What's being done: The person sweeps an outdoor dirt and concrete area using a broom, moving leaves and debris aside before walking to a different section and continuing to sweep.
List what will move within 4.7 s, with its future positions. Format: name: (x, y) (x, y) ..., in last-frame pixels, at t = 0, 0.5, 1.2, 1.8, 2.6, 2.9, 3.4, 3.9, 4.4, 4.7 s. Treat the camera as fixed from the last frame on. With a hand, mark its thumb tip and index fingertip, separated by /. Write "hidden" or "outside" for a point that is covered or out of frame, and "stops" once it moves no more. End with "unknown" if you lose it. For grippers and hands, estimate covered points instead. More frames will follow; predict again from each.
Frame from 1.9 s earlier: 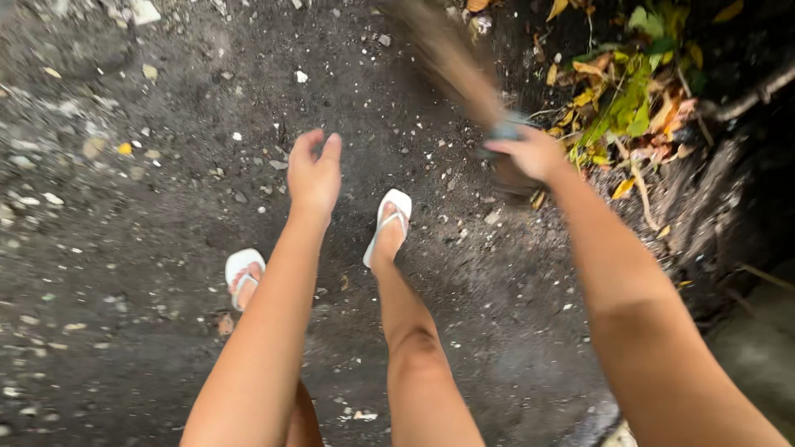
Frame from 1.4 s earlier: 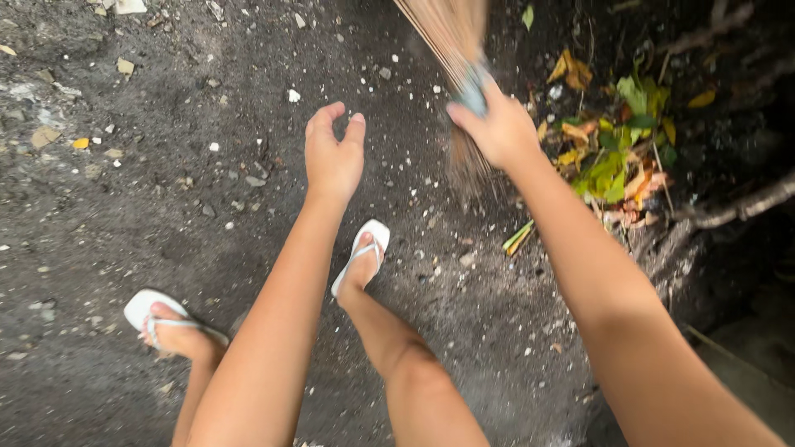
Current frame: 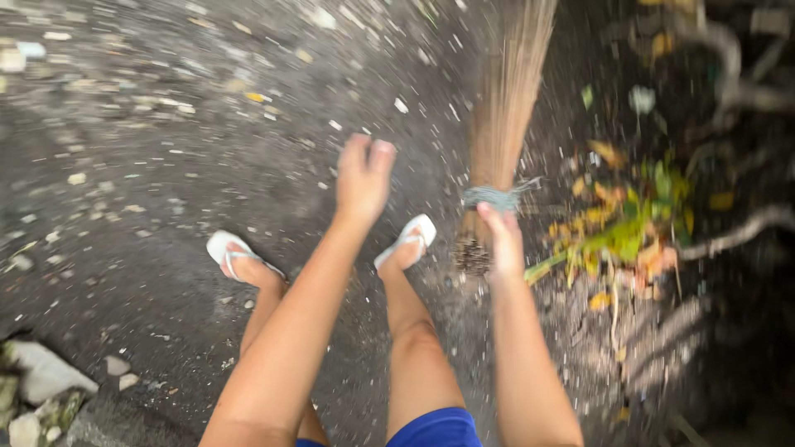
brown stick broom: (499, 134) outside outside hidden hidden hidden hidden hidden hidden hidden
left hand: (378, 139)/(355, 129) outside outside unknown
right hand: (484, 207)/(488, 195) outside outside unknown

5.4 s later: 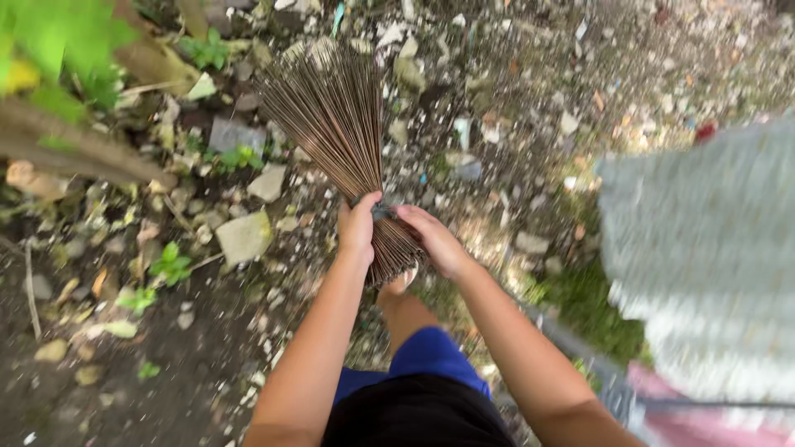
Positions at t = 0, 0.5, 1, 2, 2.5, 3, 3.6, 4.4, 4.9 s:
brown stick broom: (354, 168) outside outside outside outside outside outside outside outside
left hand: (373, 193)/(366, 188) (388, 21)/(383, 35) outside outside outside outside outside outside outside
right hand: (403, 212)/(391, 210) (416, 7)/(405, 28) outside outside outside outside outside outside outside

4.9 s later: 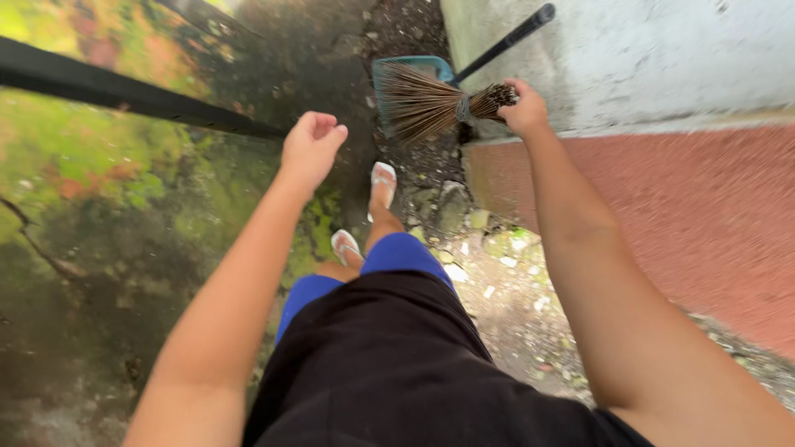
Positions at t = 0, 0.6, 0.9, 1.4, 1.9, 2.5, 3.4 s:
brown stick broom: (442, 106) (468, 93) (468, 93) hidden hidden hidden hidden
left hand: (343, 127)/(335, 122) (361, 23)/(348, 22) outside outside outside outside unknown
right hand: (498, 115)/(504, 88) (382, 53)/(381, 32) outside outside outside unknown

